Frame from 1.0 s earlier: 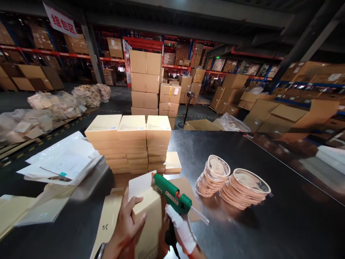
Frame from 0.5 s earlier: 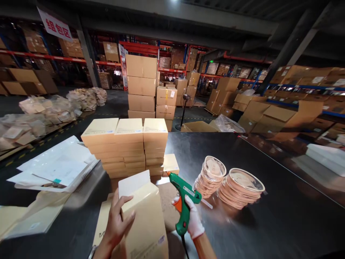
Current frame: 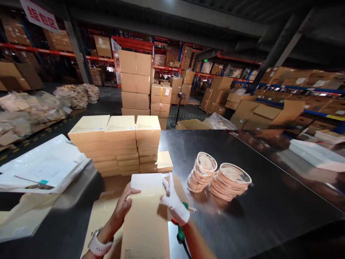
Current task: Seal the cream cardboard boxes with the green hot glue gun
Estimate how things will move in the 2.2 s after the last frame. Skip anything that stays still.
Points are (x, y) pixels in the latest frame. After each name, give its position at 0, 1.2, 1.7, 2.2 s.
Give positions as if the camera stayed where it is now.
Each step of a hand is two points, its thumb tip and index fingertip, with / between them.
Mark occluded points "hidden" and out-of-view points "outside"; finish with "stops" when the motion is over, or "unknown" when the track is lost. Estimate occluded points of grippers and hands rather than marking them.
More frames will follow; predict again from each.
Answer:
cream cardboard box: (147, 219) outside outside outside
left hand: (131, 200)/(138, 196) (132, 222)/(138, 221) (156, 252)/(152, 208) (172, 220)/(162, 196)
right hand: (161, 196)/(161, 179) (149, 225)/(155, 218) outside (175, 240)/(172, 237)

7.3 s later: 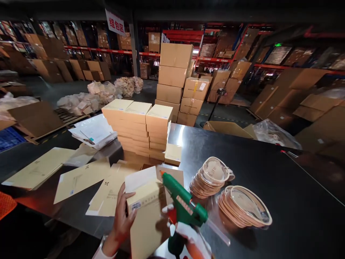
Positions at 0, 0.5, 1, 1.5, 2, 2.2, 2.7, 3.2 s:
green hot glue gun: (182, 205) (183, 203) (185, 201) (185, 188) (178, 188) stops
cream cardboard box: (148, 216) (157, 216) (154, 217) (151, 217) (157, 230) (157, 240) (162, 237) (162, 233)
left hand: (133, 204)/(133, 194) (144, 211)/(146, 202) (142, 214)/(143, 201) (136, 210)/(136, 197) (142, 209)/(145, 204) (145, 213)/(144, 202) (158, 218)/(160, 217) (159, 213)/(161, 213)

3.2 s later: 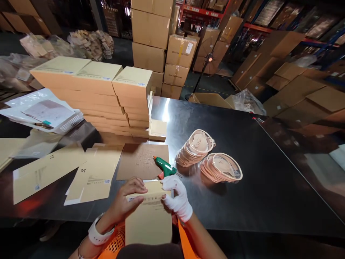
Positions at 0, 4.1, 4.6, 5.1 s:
green hot glue gun: (165, 167) (162, 178) (174, 166) (160, 167)
cream cardboard box: (149, 214) (158, 126) stops
cream cardboard box: (94, 175) (136, 196) (134, 195) (144, 200)
left hand: (144, 196)/(147, 194) (123, 196)/(122, 186) (114, 193)/(115, 179) (125, 186)/(131, 178)
right hand: (161, 195)/(164, 191) (152, 197)/(152, 192) (169, 176)/(165, 174) unknown

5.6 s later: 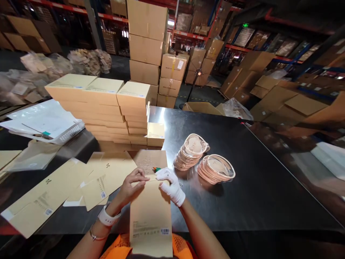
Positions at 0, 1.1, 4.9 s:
cream cardboard box: (151, 212) (164, 219) (155, 132)
left hand: (146, 182)/(147, 184) (171, 181)/(171, 181) (125, 210)/(113, 185)
right hand: (159, 183)/(157, 181) (175, 185)/(172, 180) (145, 198)/(148, 176)

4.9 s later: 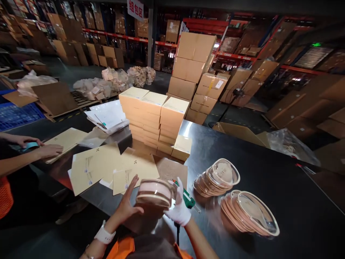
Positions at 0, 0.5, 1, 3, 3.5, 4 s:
green hot glue gun: (187, 198) (187, 198) (184, 193) (191, 187) stops
cream cardboard box: (148, 216) (150, 211) (147, 201) (164, 224) (169, 228) (171, 225)
left hand: (143, 210)/(139, 181) (142, 213)/(146, 201) (141, 206)/(140, 195) (155, 192)/(158, 192) (168, 199)/(172, 197) (169, 200)/(173, 199)
right hand: (162, 207)/(170, 186) (162, 202)/(161, 196) (181, 203)/(189, 197) (182, 196)/(184, 177) (181, 206)/(178, 200) (186, 206)/(182, 201)

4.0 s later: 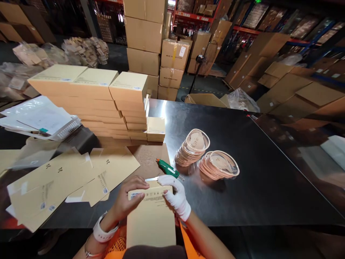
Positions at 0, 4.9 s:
green hot glue gun: (168, 169) (175, 166)
cream cardboard box: (151, 216) (156, 121)
left hand: (145, 192)/(149, 189) (111, 191)/(113, 182)
right hand: (163, 190)/(160, 185) (172, 171)/(166, 175)

